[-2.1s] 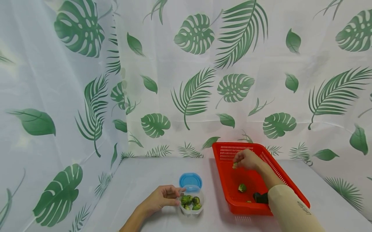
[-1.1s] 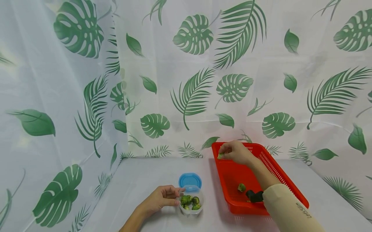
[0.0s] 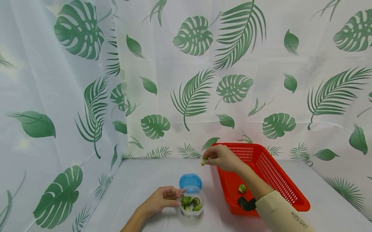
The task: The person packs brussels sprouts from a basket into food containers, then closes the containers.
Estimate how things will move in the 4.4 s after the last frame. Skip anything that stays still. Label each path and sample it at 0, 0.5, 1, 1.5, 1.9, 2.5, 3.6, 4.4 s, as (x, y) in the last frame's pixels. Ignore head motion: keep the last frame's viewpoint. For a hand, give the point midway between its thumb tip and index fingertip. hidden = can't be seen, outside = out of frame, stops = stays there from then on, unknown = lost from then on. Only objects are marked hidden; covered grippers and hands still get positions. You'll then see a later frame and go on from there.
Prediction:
pale green brussels sprout: (204, 162) (199, 166) (196, 170) (193, 175) (192, 179) (191, 186) (190, 198) (191, 203)
right hand: (210, 161) (205, 166) (201, 170) (199, 175) (197, 178) (197, 185) (197, 195) (196, 199)

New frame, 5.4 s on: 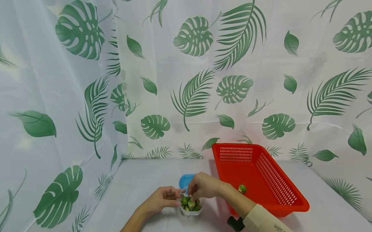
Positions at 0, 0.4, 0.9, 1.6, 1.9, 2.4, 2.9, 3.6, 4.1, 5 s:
right hand: (196, 197) (195, 193) (194, 186) (203, 173) (206, 170) (210, 168) (215, 165) (222, 161) (227, 159) (232, 159)

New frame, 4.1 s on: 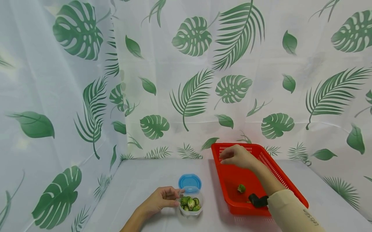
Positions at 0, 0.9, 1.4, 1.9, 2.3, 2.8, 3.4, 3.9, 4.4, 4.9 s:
right hand: (226, 159) (232, 159) (234, 162) (237, 169) (239, 174) (241, 179) (243, 182) (244, 185) stops

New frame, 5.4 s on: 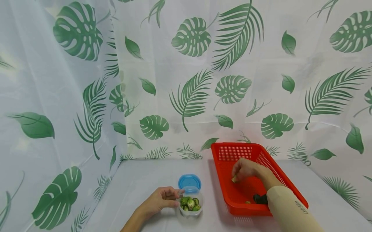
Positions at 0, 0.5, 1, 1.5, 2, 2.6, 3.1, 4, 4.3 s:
green brussels sprout: (235, 179) (232, 173) (230, 166) (224, 159) (217, 155) (208, 155) (202, 157) (194, 170) (192, 174)
right hand: (239, 178) (236, 171) (234, 164) (229, 156) (222, 154) (213, 155) (207, 157) (198, 169) (197, 174)

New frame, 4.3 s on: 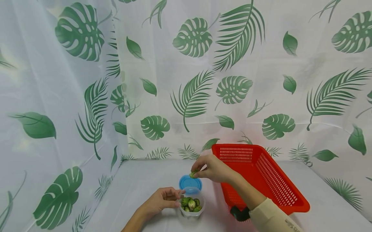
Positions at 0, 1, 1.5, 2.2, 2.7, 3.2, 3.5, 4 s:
green brussels sprout: (193, 175) (193, 185) (192, 190) (191, 195) stops
right hand: (198, 174) (199, 185) (197, 190) (196, 194) (196, 195) (196, 196) (196, 196) (194, 191)

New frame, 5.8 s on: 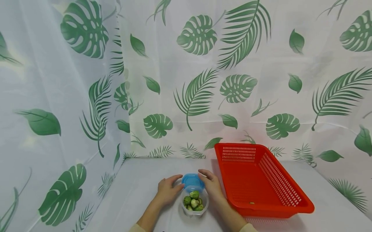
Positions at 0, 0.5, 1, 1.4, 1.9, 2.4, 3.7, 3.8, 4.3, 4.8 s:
blue plastic container lid: (193, 182) (193, 181) (194, 179) (193, 174) (192, 173) (195, 174) (194, 195) (194, 196) (195, 201) (195, 201)
left hand: (189, 179) (189, 182) (192, 178) (189, 171) (189, 168) (190, 168) (191, 186) (192, 187) (192, 190) (192, 194)
right hand: (205, 172) (206, 179) (205, 177) (207, 171) (206, 168) (206, 167) (197, 182) (197, 182) (196, 187) (196, 188)

